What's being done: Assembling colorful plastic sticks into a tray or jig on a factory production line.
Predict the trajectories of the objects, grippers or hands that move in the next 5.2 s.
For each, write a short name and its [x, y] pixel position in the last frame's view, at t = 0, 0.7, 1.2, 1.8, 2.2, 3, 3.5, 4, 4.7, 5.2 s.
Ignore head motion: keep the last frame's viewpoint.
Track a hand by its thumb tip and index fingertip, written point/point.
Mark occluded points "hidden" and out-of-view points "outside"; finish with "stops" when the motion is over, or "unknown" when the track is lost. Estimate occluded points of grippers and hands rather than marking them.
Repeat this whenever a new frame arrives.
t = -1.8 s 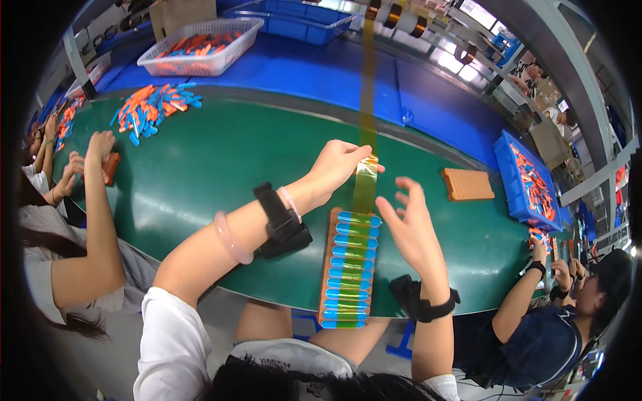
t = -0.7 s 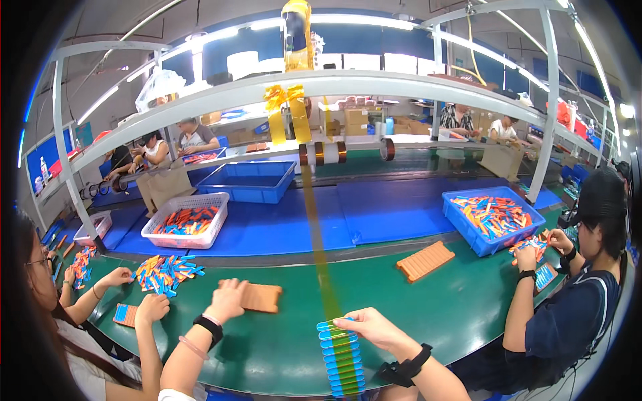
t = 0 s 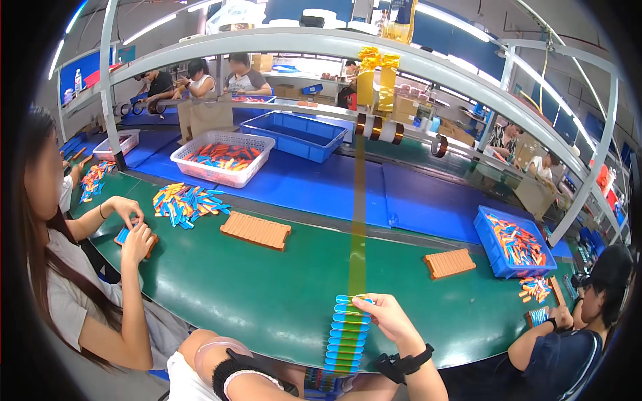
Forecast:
yellow tape strip with blue sticks: [348, 333] [349, 333] [350, 333] [352, 333] [349, 334] [337, 368] [341, 367] [333, 363] [315, 365] [312, 366]
orange grooved tray: [540, 318] [540, 318] [540, 318] [540, 318] [540, 318] [540, 318] [540, 318] [540, 318] [401, 318] [341, 322]

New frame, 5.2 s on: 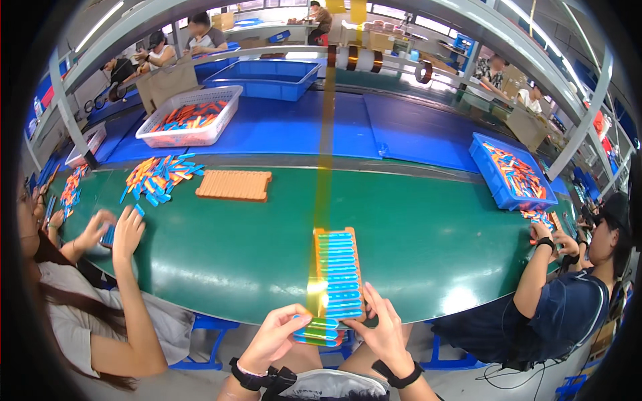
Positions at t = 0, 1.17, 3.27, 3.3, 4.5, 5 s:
yellow tape strip with blue sticks: [317, 330] [364, 357] [358, 340] [357, 339] [354, 295] [354, 279]
orange grooved tray: [339, 274] [321, 270] [351, 290] [351, 290] [351, 290] [377, 282]
left hand: [304, 318]/[311, 320] [325, 320]/[304, 288] [336, 352]/[336, 351] [336, 352]/[337, 351] [352, 218]/[331, 207] [318, 196]/[340, 197]
right hand: [349, 323]/[369, 283] [366, 352]/[371, 344] [364, 318]/[379, 311] [362, 319]/[376, 311] [360, 231]/[365, 216] [359, 275]/[361, 240]

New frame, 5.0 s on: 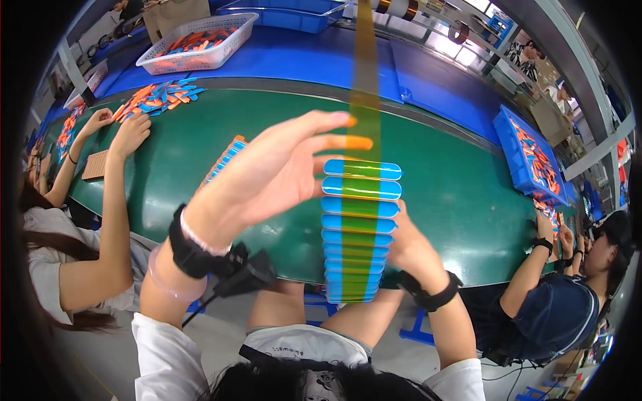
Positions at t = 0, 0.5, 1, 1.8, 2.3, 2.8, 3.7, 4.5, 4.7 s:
yellow tape strip with blue sticks: [359, 229] [328, 237] [330, 235] [352, 322] [351, 315] [346, 310] [348, 287] [354, 244] [352, 244]
orange grooved tray: [386, 236] [433, 180] [454, 168] stops
orange grooved tray: [226, 160] [226, 160] [238, 192] [326, 204] [351, 241] stops
left hand: [334, 111]/[360, 123] [193, 243]/[165, 191] [230, 244]/[222, 207] [315, 260]/[304, 226] [327, 308]/[321, 270] [322, 306]/[322, 271] [324, 314]/[320, 316] [361, 144]/[363, 152] [360, 152]/[360, 159]
right hand: [364, 225]/[373, 184] [439, 200]/[423, 161] [333, 197]/[340, 197] [355, 321]/[355, 319] [366, 308]/[381, 299] [361, 306]/[377, 301] [360, 277]/[379, 273] [350, 234]/[368, 229] [353, 174]/[365, 170]

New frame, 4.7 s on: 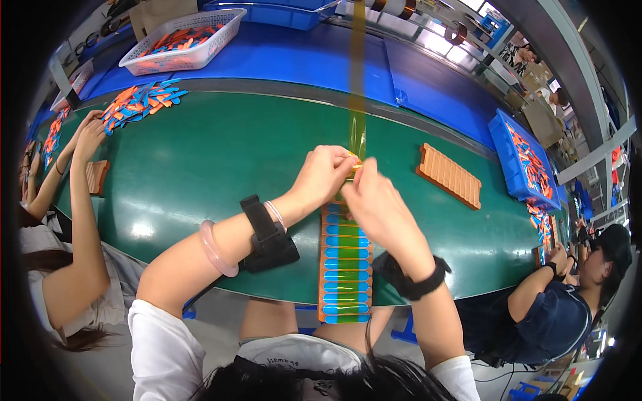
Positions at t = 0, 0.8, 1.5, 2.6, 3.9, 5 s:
yellow tape strip with blue sticks: [346, 261] [381, 256] [372, 251] [368, 231] [325, 278] [336, 297]
orange grooved tray: [346, 261] [346, 261] [327, 227] [215, 108] [211, 104] [211, 104]
left hand: [354, 160]/[353, 167] [325, 169]/[339, 146] [305, 237]/[325, 216] [207, 123]/[220, 94] [336, 231]/[335, 237] [316, 271]/[336, 277]
right hand: [347, 186]/[359, 181] [400, 200]/[388, 201] [392, 208]/[377, 213] [376, 214]/[371, 225] [350, 228]/[347, 241] [343, 293]/[339, 293]

